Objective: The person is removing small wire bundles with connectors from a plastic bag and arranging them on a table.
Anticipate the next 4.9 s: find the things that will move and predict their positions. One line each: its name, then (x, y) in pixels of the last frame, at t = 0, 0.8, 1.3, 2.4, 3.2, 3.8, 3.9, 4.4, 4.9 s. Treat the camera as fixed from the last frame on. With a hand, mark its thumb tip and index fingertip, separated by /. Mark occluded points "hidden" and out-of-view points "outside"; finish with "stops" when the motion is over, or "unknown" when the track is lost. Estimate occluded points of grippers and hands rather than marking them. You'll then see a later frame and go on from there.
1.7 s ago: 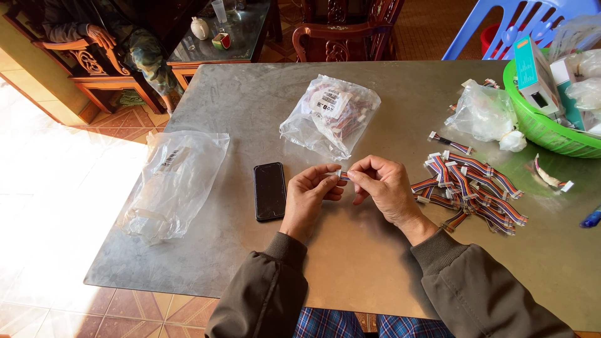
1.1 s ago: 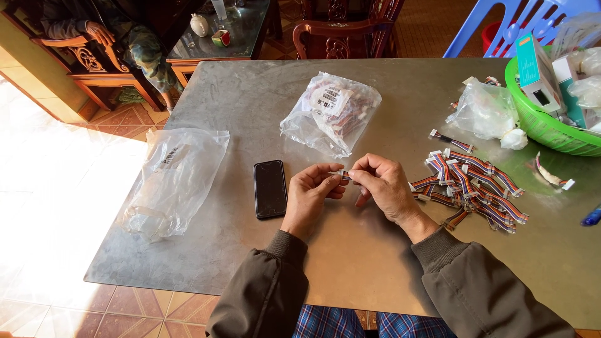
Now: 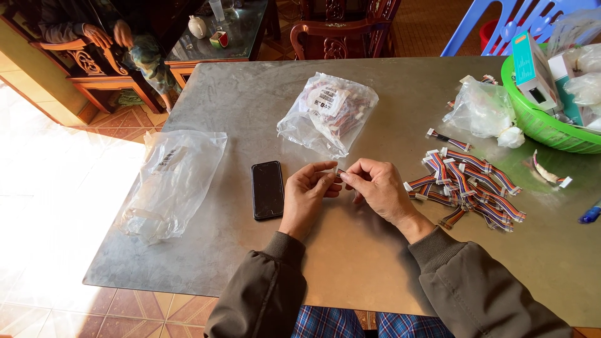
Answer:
multicolored ribbon cable with white connectors: (346, 176) (343, 176) (344, 177) (344, 181) (346, 184) (348, 189) (348, 189) (349, 192) (356, 187)
left hand: (332, 174)/(336, 164) (332, 169)/(337, 176) (332, 168)/(336, 175) (333, 169)/(336, 177) (334, 169)/(337, 177) (331, 166)/(335, 179) (332, 168)/(335, 179) (333, 169)/(335, 180) (328, 163)/(337, 174)
right hand: (345, 176)/(345, 183) (342, 177)/(344, 184) (341, 176)/(343, 179) (340, 183)/(343, 185) (338, 185)/(340, 186) (337, 185)/(339, 186) (336, 185)/(339, 186) (336, 186)/(339, 187) (345, 175)/(348, 178)

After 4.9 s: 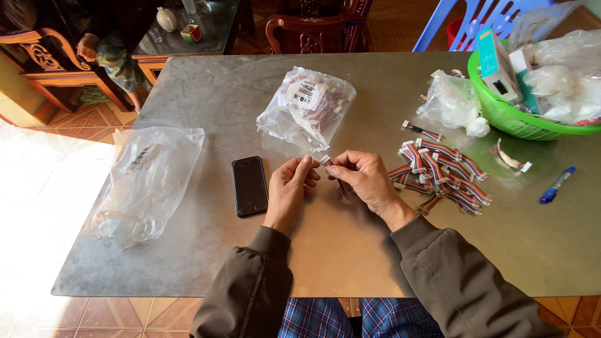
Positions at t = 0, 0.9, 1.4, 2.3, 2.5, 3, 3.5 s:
bunch of multicolored ribbon cables: (439, 175) (430, 175) (419, 166) (423, 165) (422, 164) (411, 162) (410, 166)
left hand: (310, 156)/(319, 167) (317, 164)/(322, 171) stops
right hand: (327, 168)/(330, 170) (418, 184)/(444, 148) (420, 178)/(436, 142) (455, 162)/(453, 147) (444, 150)/(448, 135) (427, 160)/(432, 147) (536, 125)/(529, 126)

